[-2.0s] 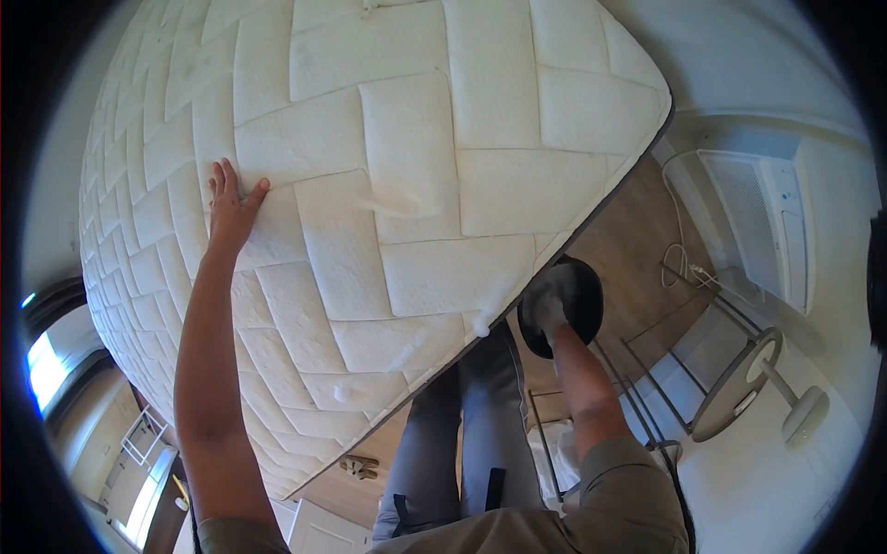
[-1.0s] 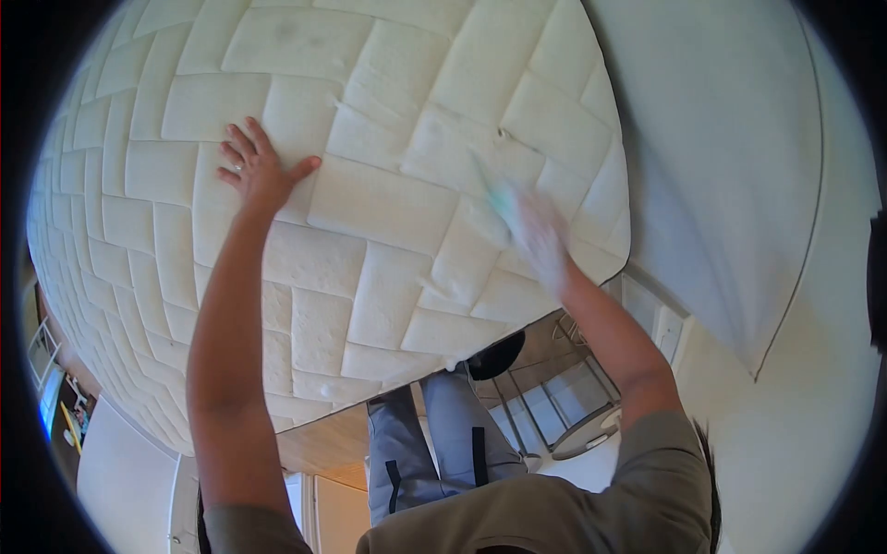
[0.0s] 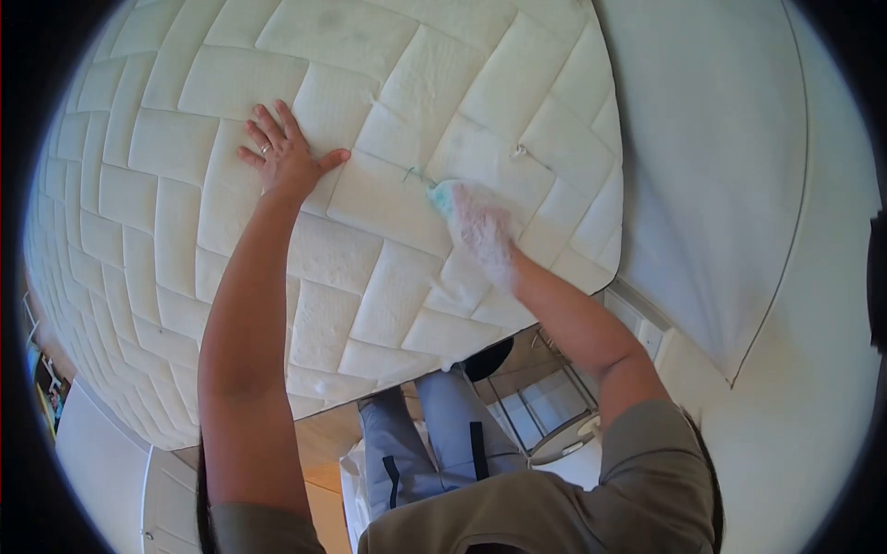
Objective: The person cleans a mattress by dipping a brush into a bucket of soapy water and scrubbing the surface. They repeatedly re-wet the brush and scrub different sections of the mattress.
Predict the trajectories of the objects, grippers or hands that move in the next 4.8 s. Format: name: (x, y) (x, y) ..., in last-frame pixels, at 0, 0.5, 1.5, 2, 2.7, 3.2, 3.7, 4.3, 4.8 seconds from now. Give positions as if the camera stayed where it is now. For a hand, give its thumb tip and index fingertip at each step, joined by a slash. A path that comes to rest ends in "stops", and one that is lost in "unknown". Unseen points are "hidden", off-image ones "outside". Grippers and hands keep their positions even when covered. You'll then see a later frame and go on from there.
green scrub brush: (448, 201) (447, 167) (438, 67) (416, 68) (490, 148) (471, 183) (443, 160) (465, 203) (600, 486)
right hand: (452, 184)/(456, 156) (461, 171)/(462, 149) (444, 100)/(445, 77) (429, 99)/(426, 72) (484, 146)/(479, 116) (474, 173)/(469, 146) (472, 125)/(471, 100) (482, 212)/(485, 189) (594, 493)/(599, 476)

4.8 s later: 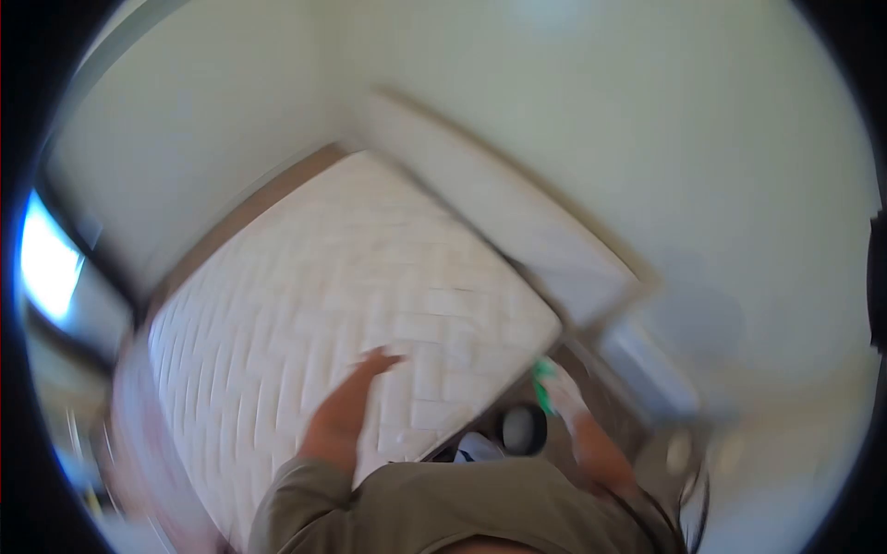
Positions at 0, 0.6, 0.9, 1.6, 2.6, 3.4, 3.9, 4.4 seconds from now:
green scrub brush: (545, 379) (510, 437) hidden hidden (511, 406) (487, 291) (481, 288) (476, 291)
left hand: (390, 358)/(367, 347) (398, 410)/(380, 390) (395, 425)/(377, 400) (395, 425)/(378, 401) unknown
right hand: (536, 380)/(534, 370) (506, 440)/(516, 436) (497, 440)/(501, 438) (504, 447)/(503, 448) (508, 407)/(511, 405) (488, 283)/(484, 287) (473, 285)/(469, 289) (476, 286)/(473, 289)

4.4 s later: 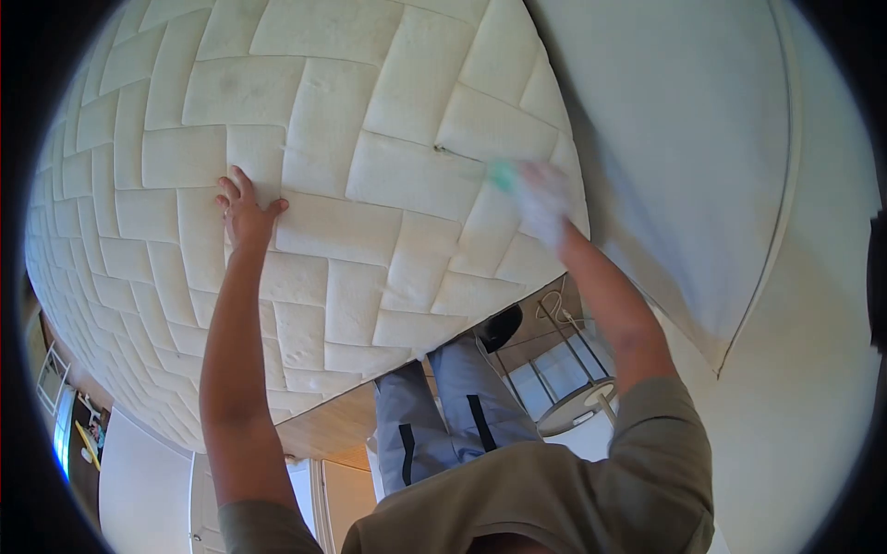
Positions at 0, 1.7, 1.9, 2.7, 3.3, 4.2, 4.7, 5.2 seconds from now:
green scrub brush: (506, 176) (402, 12) (381, 49) outside (371, 68) (387, 45) (418, 45) (476, 35)
right hand: (509, 165)/(499, 165) (407, 11)/outside (385, 55)/(398, 48) outside (363, 65)/(389, 47) (391, 41)/(397, 20) (412, 55)/(427, 46) (474, 47)/(481, 39)

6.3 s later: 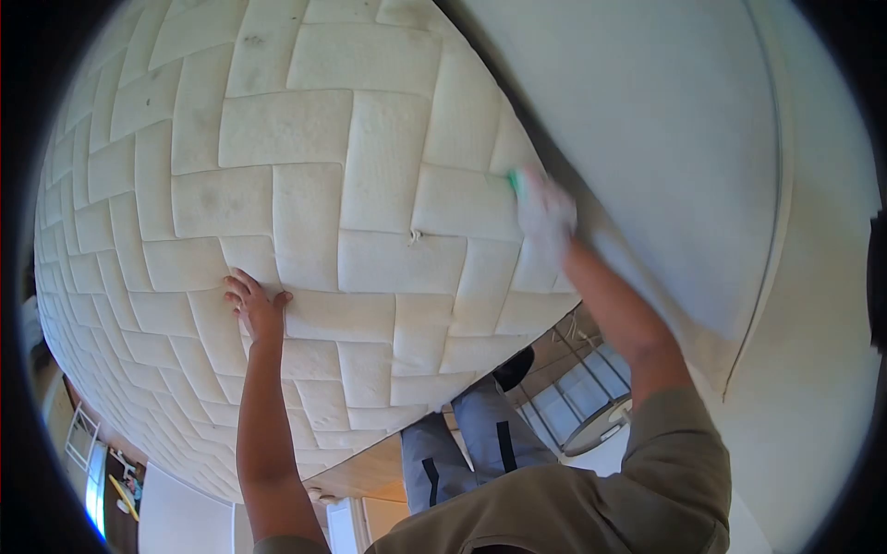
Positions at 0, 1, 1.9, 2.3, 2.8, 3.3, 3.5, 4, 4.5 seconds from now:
green scrub brush: (520, 186) (486, 343) (481, 363) (504, 335) (453, 345) (535, 225) (519, 273) (549, 278) (577, 280)
left hand: (281, 299)/(234, 271) (264, 284)/(223, 263) (264, 278)/(217, 259) (268, 279)/(221, 258) (268, 279)/(220, 258) (270, 285)/(224, 263) stops
right hand: (518, 172)/(517, 153) (484, 345)/(486, 342) (482, 363)/(481, 357) (499, 341)/(500, 335) (462, 339)/(460, 338) (536, 232)/(540, 217) (527, 281)/(527, 266) (551, 279)/(554, 259) (573, 270)/(572, 256)

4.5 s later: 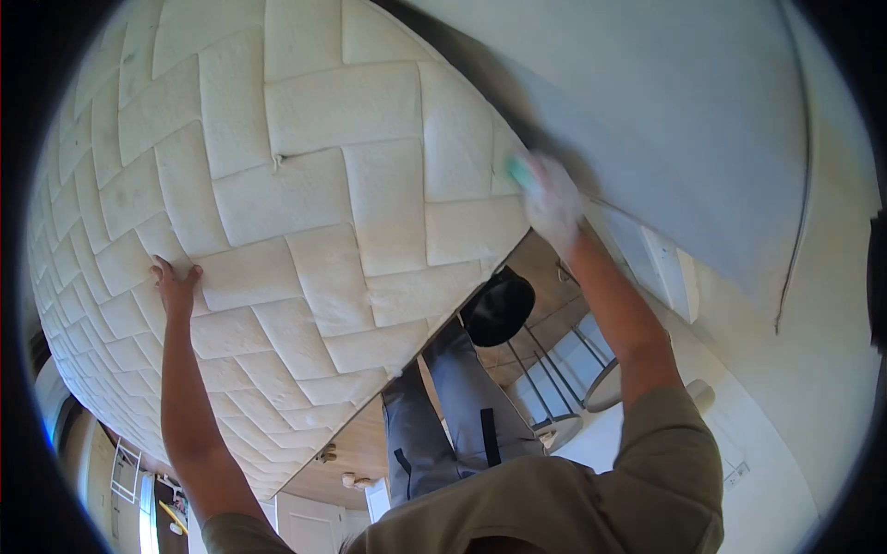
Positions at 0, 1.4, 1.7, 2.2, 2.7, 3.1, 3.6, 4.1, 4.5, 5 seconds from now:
green scrub brush: (523, 173) outside outside outside (224, 11) outside outside outside (235, 38) (298, 63)
right hand: (513, 161)/(507, 142) outside outside outside (216, 14)/(232, 3) outside (190, 7)/outside (193, 10)/outside (206, 37)/(226, 47) (296, 60)/(307, 52)

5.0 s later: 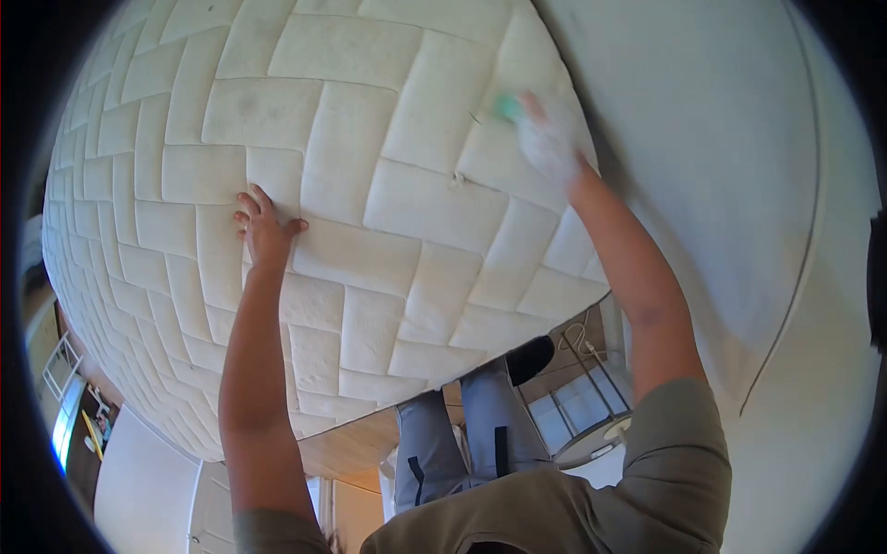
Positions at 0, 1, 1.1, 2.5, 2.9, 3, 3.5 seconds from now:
green scrub brush: (511, 109) hidden hidden (291, 160) (192, 140) (267, 160) (288, 163)
left hand: (299, 226)/(253, 187) (367, 337)/(336, 320) (369, 338)/(338, 322) (196, 215)/(167, 211) stops
right hand: (516, 108)/(520, 104) (487, 321)/(491, 321) (486, 320)/(489, 320) (303, 176)/(294, 154) (206, 138)/(198, 131) (249, 131)/(244, 127) (275, 119)/(263, 131)

